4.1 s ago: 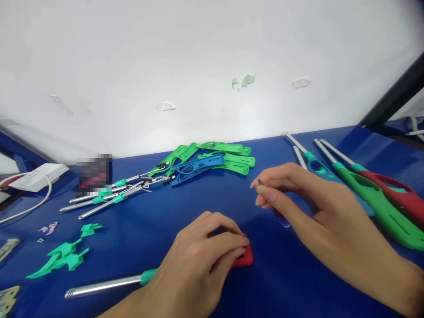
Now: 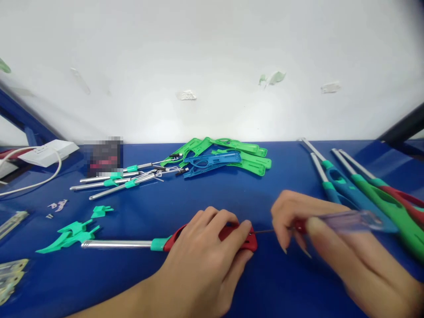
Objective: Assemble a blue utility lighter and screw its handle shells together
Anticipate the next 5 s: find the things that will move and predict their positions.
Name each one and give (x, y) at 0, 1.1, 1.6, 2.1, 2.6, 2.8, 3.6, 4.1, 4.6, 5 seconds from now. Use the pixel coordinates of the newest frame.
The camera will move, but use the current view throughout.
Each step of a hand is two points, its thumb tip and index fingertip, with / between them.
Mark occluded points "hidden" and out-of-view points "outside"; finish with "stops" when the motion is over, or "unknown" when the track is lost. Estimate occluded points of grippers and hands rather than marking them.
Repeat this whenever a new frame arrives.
small screwdriver with clear purple and red handle: (317, 224) (266, 227) (297, 252) (295, 230) (286, 231) (292, 235) (298, 237) (289, 233) (293, 251) (296, 247)
left hand: (245, 246)/(254, 226) (255, 251)/(247, 227) (260, 253)/(252, 230) (259, 252)/(253, 230) (259, 253)/(255, 232) stops
right hand: (291, 221)/(284, 249) (260, 196)/(249, 182) (310, 217)/(273, 198) (282, 193)/(281, 189) (279, 202)/(271, 198) (271, 203)/(275, 202) (273, 211)/(272, 202) (280, 199)/(283, 199) (315, 225)/(263, 202) (281, 215)/(292, 207)

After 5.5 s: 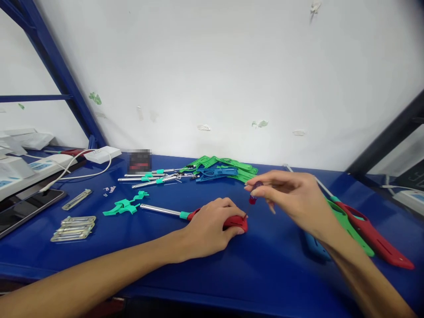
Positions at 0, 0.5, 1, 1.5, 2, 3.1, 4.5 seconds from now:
red utility lighter: (195, 215) (194, 215) (194, 215) (194, 215) (194, 215) (194, 215) (203, 229)
small screwdriver with clear purple and red handle: (252, 201) (251, 199) (254, 200) (254, 200) (249, 201) (253, 199) (260, 211)
left hand: (245, 229)/(244, 219) (245, 229)/(245, 220) (245, 230)/(244, 220) (244, 229)/(244, 220) (244, 229)/(244, 219) (243, 229)/(243, 218) (181, 233)/(186, 239)
right hand: (250, 184)/(250, 187) (252, 182)/(241, 182) (246, 187)/(254, 185) (245, 189)/(261, 189) (248, 186)/(242, 188) (247, 181)/(251, 186) (218, 240)/(214, 218)

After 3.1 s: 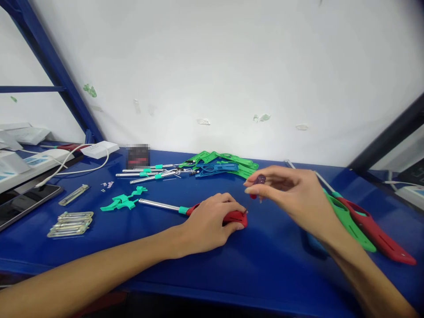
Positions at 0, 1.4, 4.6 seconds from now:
red utility lighter: (193, 210) (202, 224) (232, 185)
small screwdriver with clear purple and red handle: (254, 194) (261, 206) hidden
left hand: (244, 225)/(244, 213) (180, 228)/(185, 234) (220, 218)/(220, 207)
right hand: (249, 175)/(252, 181) (218, 235)/(214, 214) (237, 184)/(229, 199)

